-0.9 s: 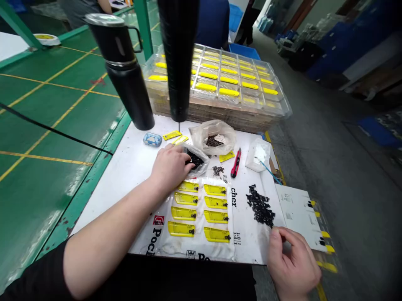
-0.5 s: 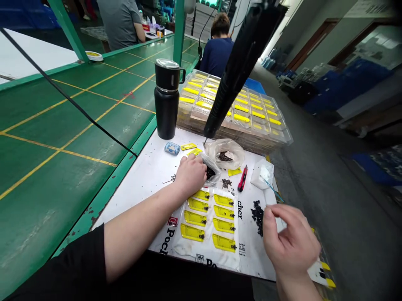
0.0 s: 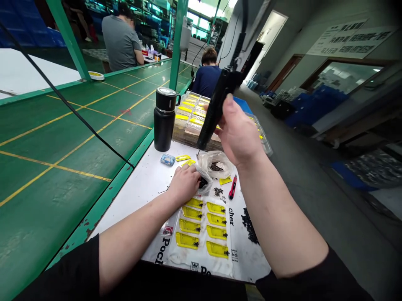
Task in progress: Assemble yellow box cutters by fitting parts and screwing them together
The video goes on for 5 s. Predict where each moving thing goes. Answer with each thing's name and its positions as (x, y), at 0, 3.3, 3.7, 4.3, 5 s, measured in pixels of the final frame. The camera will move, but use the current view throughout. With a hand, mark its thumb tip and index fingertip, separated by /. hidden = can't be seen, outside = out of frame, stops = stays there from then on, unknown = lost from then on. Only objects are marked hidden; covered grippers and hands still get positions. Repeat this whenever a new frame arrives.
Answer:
black electric screwdriver: (217, 105) hidden (287, 213) (257, 178) (244, 173)
left hand: (199, 180)/(198, 182) (229, 215)/(228, 219) (219, 211)/(216, 200) (187, 201)/(190, 201) (191, 202)/(189, 200)

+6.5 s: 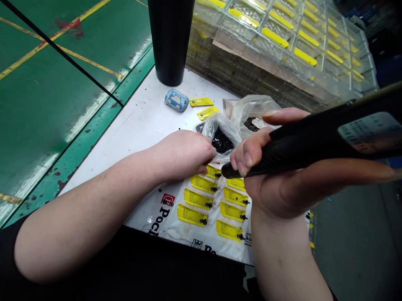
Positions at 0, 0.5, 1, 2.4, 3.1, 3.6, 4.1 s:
black electric screwdriver: (314, 140) (306, 138) (330, 169) (299, 174) (307, 170) (342, 183) (381, 198)

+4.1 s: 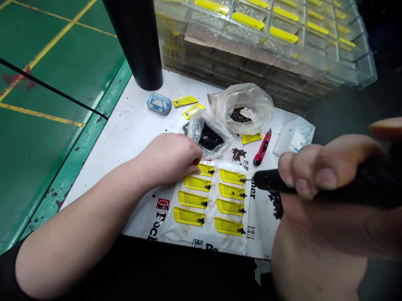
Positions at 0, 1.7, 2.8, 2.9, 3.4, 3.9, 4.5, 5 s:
black electric screwdriver: (352, 182) hidden hidden hidden (282, 193) (244, 185) (237, 184) (253, 192)
left hand: (194, 168)/(191, 166) (235, 188)/(236, 191) (236, 204)/(234, 191) (221, 199)/(219, 185) (191, 184)/(191, 183) (193, 184)/(194, 181) (193, 184)/(194, 179) (192, 185)/(193, 184)

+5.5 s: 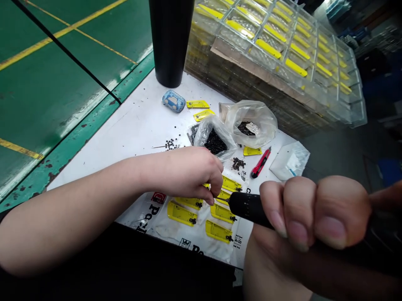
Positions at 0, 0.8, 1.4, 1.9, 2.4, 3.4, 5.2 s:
black electric screwdriver: (333, 227) (327, 246) (321, 240) (303, 203) (253, 184) (242, 182) (237, 184)
left hand: (213, 203)/(213, 203) (216, 214)/(219, 208) (214, 205)/(217, 203) (195, 188)/(199, 183) (191, 179)/(193, 181) (193, 176)/(196, 180) (191, 180)/(198, 180)

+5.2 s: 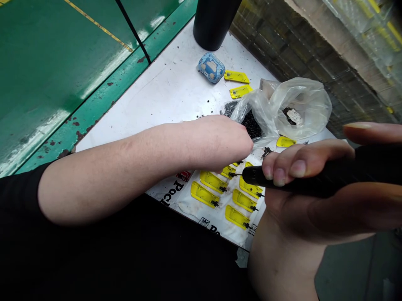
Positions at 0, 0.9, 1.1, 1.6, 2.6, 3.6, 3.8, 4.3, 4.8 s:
black electric screwdriver: (333, 173) (348, 196) (358, 199) (358, 204) (355, 202) hidden outside outside hidden
left hand: (218, 162)/(225, 163) (215, 164)/(220, 163) (217, 165)/(221, 162) (216, 165)/(219, 162) (215, 163)/(220, 163) (235, 158)/(226, 156) (261, 143)/(245, 139) (260, 143)/(260, 132) (255, 131)/(246, 126)
right hand: (382, 188)/(356, 133) (328, 211)/(307, 172) (335, 209)/(344, 176) (313, 191)/(324, 172) (353, 196)/(312, 181) unknown

